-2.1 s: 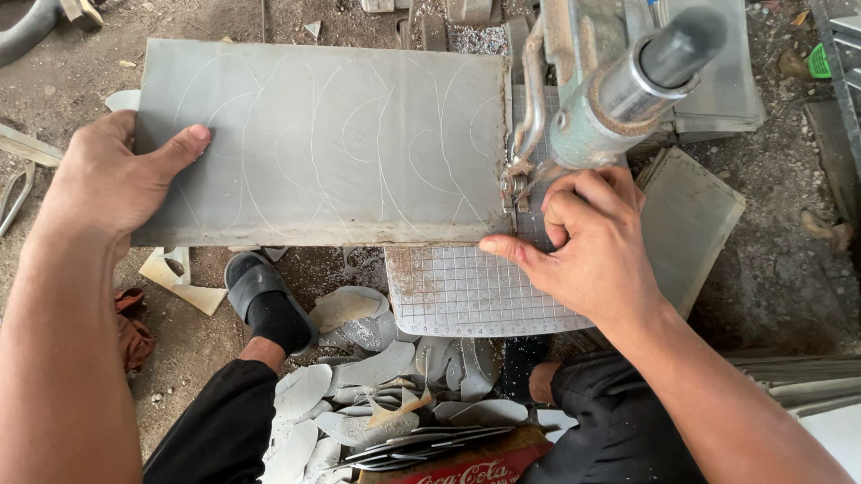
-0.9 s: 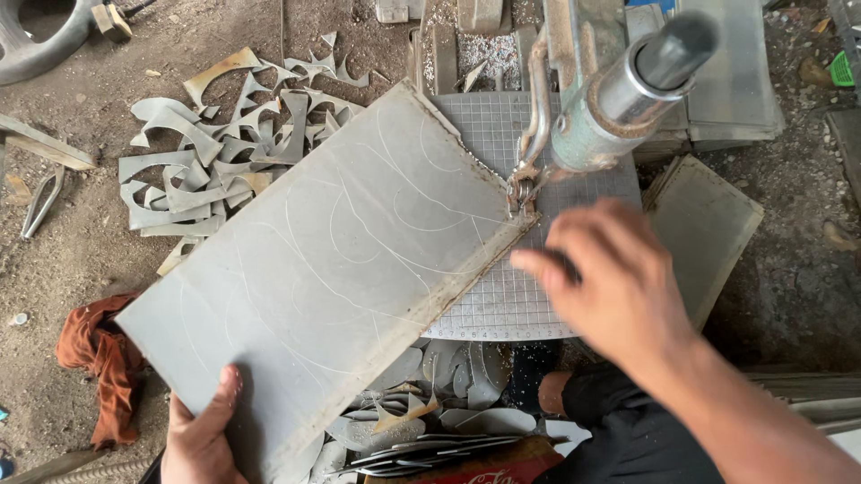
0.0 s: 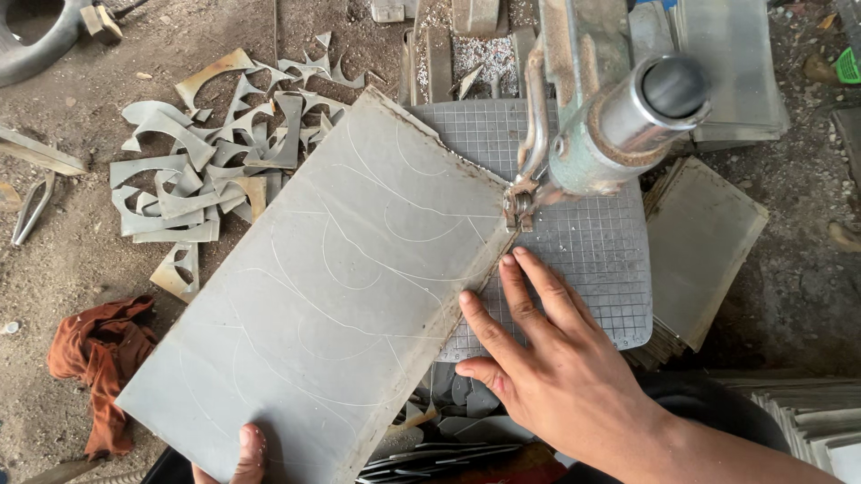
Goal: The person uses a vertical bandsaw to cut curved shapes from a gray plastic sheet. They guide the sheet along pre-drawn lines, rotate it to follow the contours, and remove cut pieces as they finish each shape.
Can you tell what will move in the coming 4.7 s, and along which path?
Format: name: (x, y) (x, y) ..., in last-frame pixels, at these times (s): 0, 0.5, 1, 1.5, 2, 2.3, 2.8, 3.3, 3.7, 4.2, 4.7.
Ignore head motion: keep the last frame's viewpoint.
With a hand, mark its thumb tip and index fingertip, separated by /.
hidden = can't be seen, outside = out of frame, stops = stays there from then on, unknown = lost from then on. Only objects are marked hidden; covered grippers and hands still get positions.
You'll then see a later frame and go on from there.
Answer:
gray plastic sheet with drawn curves: (320, 298) (325, 295) (461, 402) (607, 405) (624, 349) (626, 340) (614, 334) (606, 312) (611, 297) (602, 278) (619, 241)
left hand: (237, 412)/(209, 395) (237, 412)/(217, 393) (237, 442)/(177, 360) (522, 399)/(493, 275) (523, 355)/(488, 267) (487, 345)/(487, 264) (480, 325)/(488, 241) (489, 295)/(481, 204) (491, 262)/(487, 168) (488, 233)/(487, 148) (502, 218)/(480, 134)
right hand: (461, 381)/(466, 296) (457, 355)/(477, 272) (448, 377)/(482, 277) (581, 400)/(561, 307) (558, 335)/(563, 239) (555, 330)/(565, 236) (551, 309)/(564, 229) (568, 261)/(560, 201) (567, 230)/(560, 178) (566, 208)/(558, 163) (568, 176)/(557, 154)

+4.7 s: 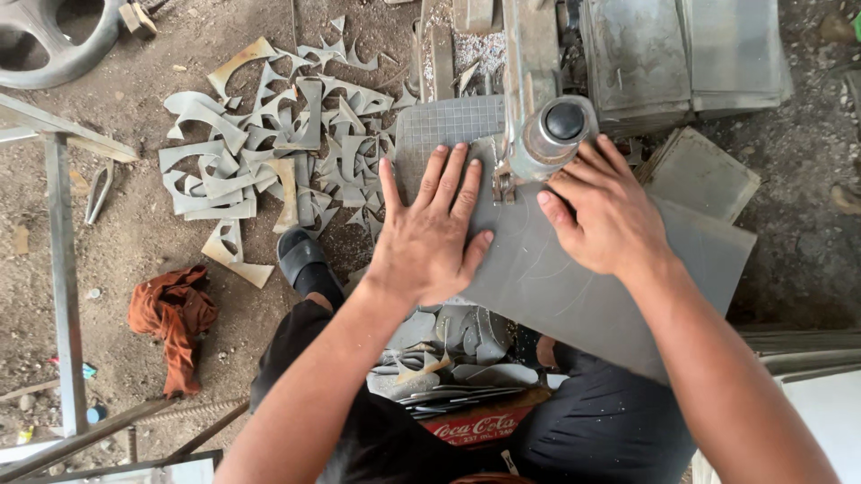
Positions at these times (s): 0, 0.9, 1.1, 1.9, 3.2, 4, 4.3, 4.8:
gray plastic sheet with drawn curves: (585, 255) (590, 211) (588, 211) (585, 195) (571, 119) (554, 86) (542, 76) (522, 73)
left hand: (486, 237)/(469, 163) (481, 209)/(463, 147) (479, 208)/(471, 149) (477, 192)/(465, 134) (481, 122)/(464, 69) (478, 109)/(462, 55) (472, 109)/(455, 61) (461, 123)/(420, 71)
right hand: (546, 197)/(539, 173) (559, 175)/(542, 137) (554, 170)/(540, 121) (545, 199)/(567, 156) (564, 157)/(547, 91) (545, 89)/(543, 67) (532, 149)/(556, 85) (508, 94)/(517, 41)

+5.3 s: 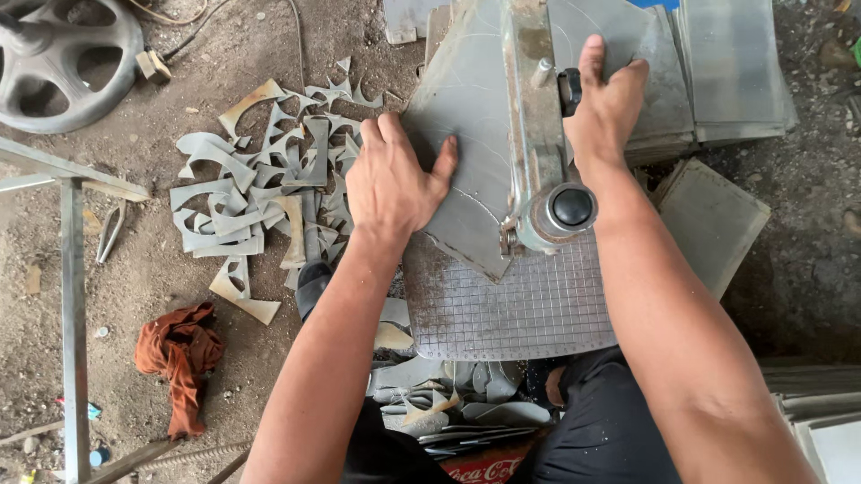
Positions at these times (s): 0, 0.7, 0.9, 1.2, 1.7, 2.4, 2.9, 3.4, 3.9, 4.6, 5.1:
gray plastic sheet with drawn curves: (500, 108) (474, 104) (462, 103) (431, 114) (404, 130) (373, 200) (355, 224) (351, 199) (347, 197) (350, 213) (436, 373)
curved gray plastic cutout: hidden hidden hidden hidden hidden (493, 267) (491, 261) (493, 248) (497, 229) (517, 365) hidden
left hand: (456, 141)/(393, 133) (427, 146)/(367, 129) (437, 177)/(410, 140) (469, 260)/(456, 185) (472, 249)/(438, 188) (454, 321)/(460, 266) (472, 308)/(474, 261) (466, 287)/(473, 242) (472, 273)/(475, 227) (448, 231)/(463, 188) (443, 301)/(454, 257)
right hand: (593, 39)/(607, 61) (558, 16)/(557, 50) (516, 36)/(516, 63) (492, 28)/(489, 48) (524, 286)/(535, 265) (536, 261)/(539, 252) (535, 245)/(542, 226) (549, 223)/(554, 207) (543, 223)/(557, 218) outside/(507, 434) (483, 392)/(522, 331)

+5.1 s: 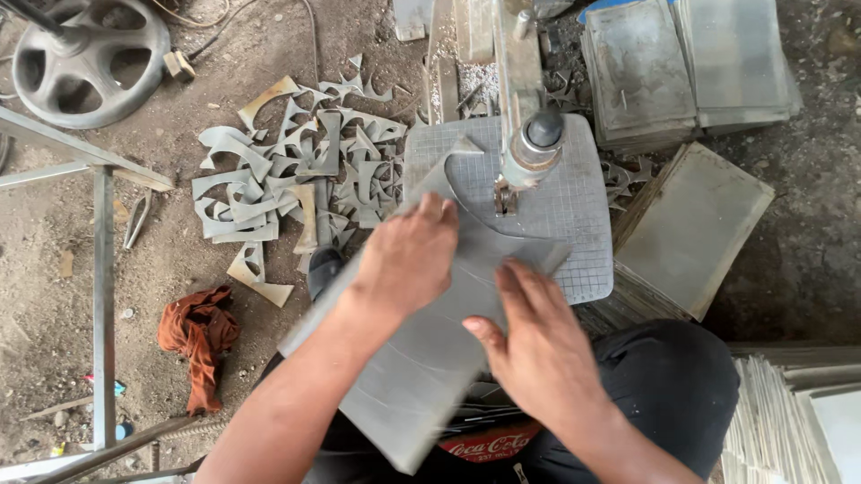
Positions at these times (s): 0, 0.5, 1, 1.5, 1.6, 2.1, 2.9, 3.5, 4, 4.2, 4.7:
gray plastic sheet with drawn curves: (424, 309) (615, 231) (608, 185) (609, 160) (608, 158) (604, 152) (619, 221) (612, 223) (614, 216) (622, 213) (517, 356)
small gray plastic offcut: hidden hidden hidden hidden hidden hidden (478, 167) (481, 157) (483, 149) (482, 134) hidden
left hand: (432, 246)/(443, 206) (476, 271)/(488, 247) (487, 261)/(491, 236) (486, 246)/(494, 222) (485, 241)/(492, 217) (484, 219)/(467, 210) (473, 201)/(478, 168) (469, 183)/(479, 148) (468, 173)/(478, 141) (469, 140)/(478, 101) (464, 420)/(456, 380)
right hand: (466, 320)/(505, 266) (530, 198)/(539, 147) (527, 189)/(506, 140) (533, 178)/(498, 119) (539, 192)/(500, 118) (535, 162)/(524, 124) (524, 204)/(541, 153) (528, 196)/(542, 145) (545, 192)/(553, 161) (526, 186)/(556, 113) (527, 238)/(594, 235)

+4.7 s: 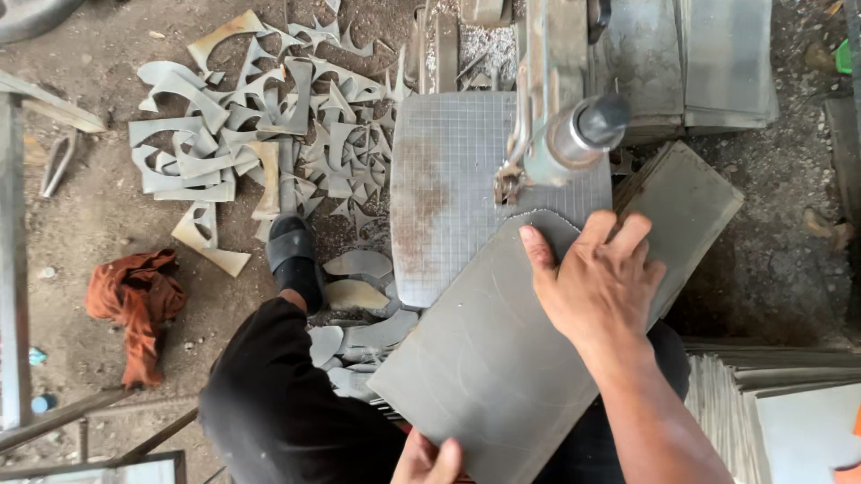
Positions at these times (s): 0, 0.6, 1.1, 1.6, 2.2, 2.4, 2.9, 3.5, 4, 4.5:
gray plastic sheet with drawn curves: (511, 356) (435, 329) (430, 312) (432, 296) (431, 267) (431, 259) (432, 239) (444, 203) (443, 177) (442, 155)
left hand: (454, 418)/(446, 377) (354, 361)/(341, 332) (354, 346)/(342, 320) (357, 333)/(344, 307) (353, 297)/(344, 277) (354, 290)/(348, 276) (351, 264)/(352, 256) (341, 197)/(342, 202) (344, 157)/(341, 170) (346, 128)/(337, 145)
right hand: (530, 236)/(596, 237) (541, 328)/(535, 280) (549, 299)/(534, 269) (556, 279)/(540, 251) (552, 254)/(539, 227) (551, 248)/(538, 219) (548, 233)/(534, 195) (529, 303)/(531, 189) (523, 291)/(530, 181) (520, 270)/(535, 181)

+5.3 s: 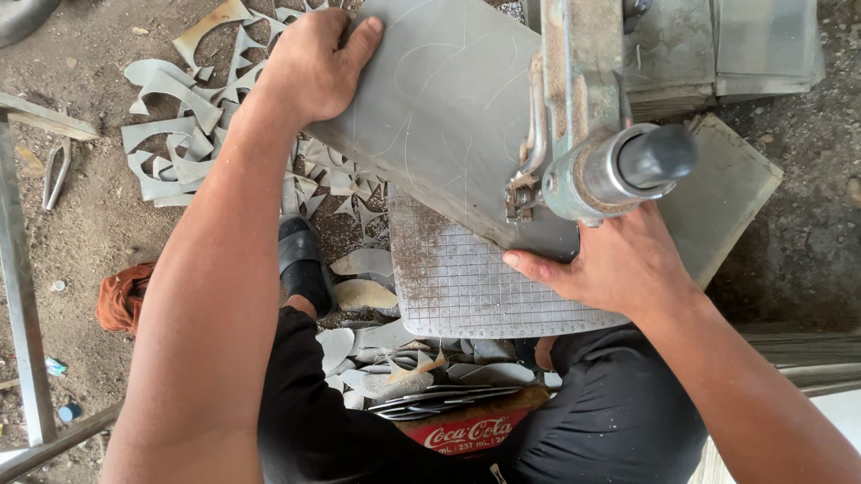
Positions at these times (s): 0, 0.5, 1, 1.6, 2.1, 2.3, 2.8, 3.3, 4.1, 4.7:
gray plastic sheet with drawn curves: (457, 121) (463, 90) (498, 82) (535, 76) (577, 77) (600, 82) (667, 147) (692, 218) (690, 179) (625, 72)
left hand: (374, 24)/(346, 48) outside/(377, 1) (451, 20)/outside (500, 26)/outside unknown
right hand: (513, 266)/(551, 191) (512, 242)/(537, 168) (558, 213)/(580, 151) (522, 147)/(517, 93) (537, 173)/(531, 123) (551, 154)/(564, 122) (573, 179)/(604, 116) (558, 233)/(581, 189) (565, 203)/(569, 171) (574, 221)/(578, 188)

